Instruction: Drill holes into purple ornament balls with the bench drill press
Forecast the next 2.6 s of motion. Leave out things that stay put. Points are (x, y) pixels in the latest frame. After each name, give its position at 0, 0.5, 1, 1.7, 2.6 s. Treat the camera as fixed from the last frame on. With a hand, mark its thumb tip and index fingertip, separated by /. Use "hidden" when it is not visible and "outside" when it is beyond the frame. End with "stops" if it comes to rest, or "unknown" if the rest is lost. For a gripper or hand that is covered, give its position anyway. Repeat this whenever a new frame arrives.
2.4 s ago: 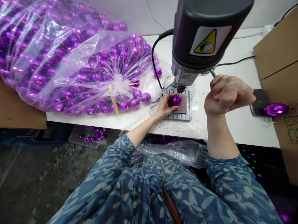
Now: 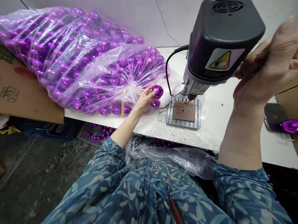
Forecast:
purple ornament ball: (157, 92) (178, 105) (184, 106) (186, 108) (186, 108)
drill press feed lever: (239, 72) (238, 76) (238, 77) (235, 80) (227, 89)
left hand: (157, 90)/(157, 86) (178, 106)/(175, 100) (183, 111)/(181, 102) (187, 114)/(185, 103) (188, 114)/(185, 103)
right hand: outside/(270, 56) (295, 24)/(277, 54) (297, 23)/(278, 56) (288, 38)/(257, 70) (252, 100)/(236, 104)

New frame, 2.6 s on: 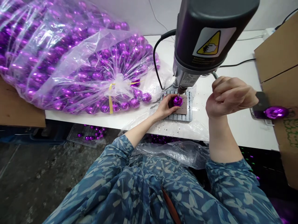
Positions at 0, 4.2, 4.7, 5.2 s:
purple ornament ball: hidden (145, 90) (148, 83) (144, 89)
drill press feed lever: (217, 78) (229, 58) (230, 60) hidden
left hand: (180, 107)/(177, 96) (148, 100)/(146, 102) (148, 90)/(152, 84) (137, 80)/(148, 82)
right hand: (242, 89)/(226, 94) outside/(262, 41) outside/(258, 36) unknown

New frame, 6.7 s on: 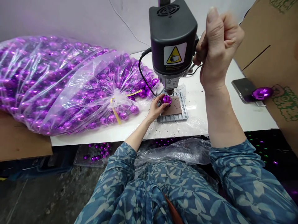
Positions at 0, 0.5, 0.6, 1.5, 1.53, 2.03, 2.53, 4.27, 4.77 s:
drill press feed lever: (197, 62) (196, 62) (195, 63) (194, 66) (194, 67) (192, 74) (193, 76) hidden hidden
left hand: (168, 104)/(164, 94) (172, 107)/(167, 99) (172, 106)/(167, 98) (175, 108)/(169, 99) (175, 108)/(169, 99) (175, 108)/(170, 99) (175, 108)/(170, 99) (142, 102)/(146, 100) (142, 94)/(142, 88)
right hand: (214, 10)/(210, 41) (215, 11)/(210, 40) (214, 12)/(210, 41) (210, 25)/(213, 52) (211, 28)/(212, 56) (208, 59)/(207, 80) (206, 76)/(206, 87) unknown

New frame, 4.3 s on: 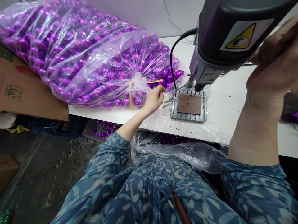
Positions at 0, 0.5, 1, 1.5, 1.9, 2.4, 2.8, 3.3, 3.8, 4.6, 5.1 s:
purple ornament ball: hidden (162, 83) (167, 95) (182, 96) (187, 97) (190, 101) (190, 101) (190, 101) (191, 101) (187, 104) hidden
drill press feed lever: hidden hidden (255, 59) (257, 60) (257, 61) (256, 62) (256, 62) (246, 72) (241, 76) (257, 60) (256, 59)
left hand: (161, 94)/(166, 93) (162, 85)/(164, 79) (165, 88)/(166, 91) (182, 94)/(178, 92) (188, 98)/(183, 93) (192, 106)/(189, 96) (192, 107)/(191, 97) (191, 107)/(191, 97) (192, 107)/(191, 97) (191, 110)/(186, 100) (171, 140)/(174, 137)

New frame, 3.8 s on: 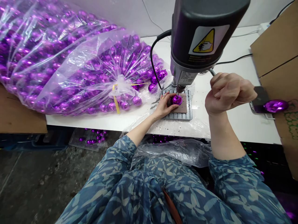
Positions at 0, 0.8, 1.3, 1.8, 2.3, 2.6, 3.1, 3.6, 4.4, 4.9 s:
purple ornament ball: (153, 88) (153, 88) (153, 88) (152, 85) (162, 98) (164, 95) (173, 96) (176, 100) stops
drill press feed lever: (215, 75) (223, 61) (223, 60) (222, 59) (223, 60) (223, 62) (223, 62) (222, 62) (216, 72) (214, 76)
left hand: (178, 106)/(177, 95) (177, 108)/(172, 99) (161, 140)/(164, 137) (156, 83)/(152, 82) (159, 93)/(161, 89) (163, 93)/(163, 89) (176, 100)/(173, 92) (178, 106)/(177, 94) stops
right hand: (233, 81)/(220, 92) outside/(259, 36) unknown

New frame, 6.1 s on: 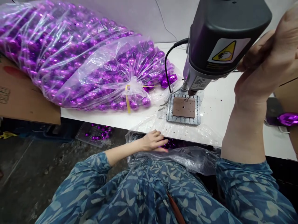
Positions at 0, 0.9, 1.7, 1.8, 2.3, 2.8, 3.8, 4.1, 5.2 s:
purple ornament ball: (164, 83) (163, 82) (179, 100) (180, 100) (184, 104) (186, 104) (186, 105) (186, 104) hidden
drill press feed lever: (240, 67) (242, 65) (241, 68) (241, 69) (241, 69) (240, 70) (230, 81) (228, 83) hidden
left hand: (167, 149)/(169, 142) (166, 83)/(164, 77) (181, 103)/(175, 96) (182, 104)/(176, 97) (184, 110)/(182, 99) (189, 111)/(184, 100) (190, 112)/(184, 101) (190, 112)/(184, 101) (165, 152)/(166, 143)
right hand: outside/(275, 47) outside/(281, 49) outside/(275, 47) outside/(273, 47) outside/(271, 49) (297, 21)/(270, 56) (259, 80)/(249, 96) (246, 92)/(234, 102) unknown

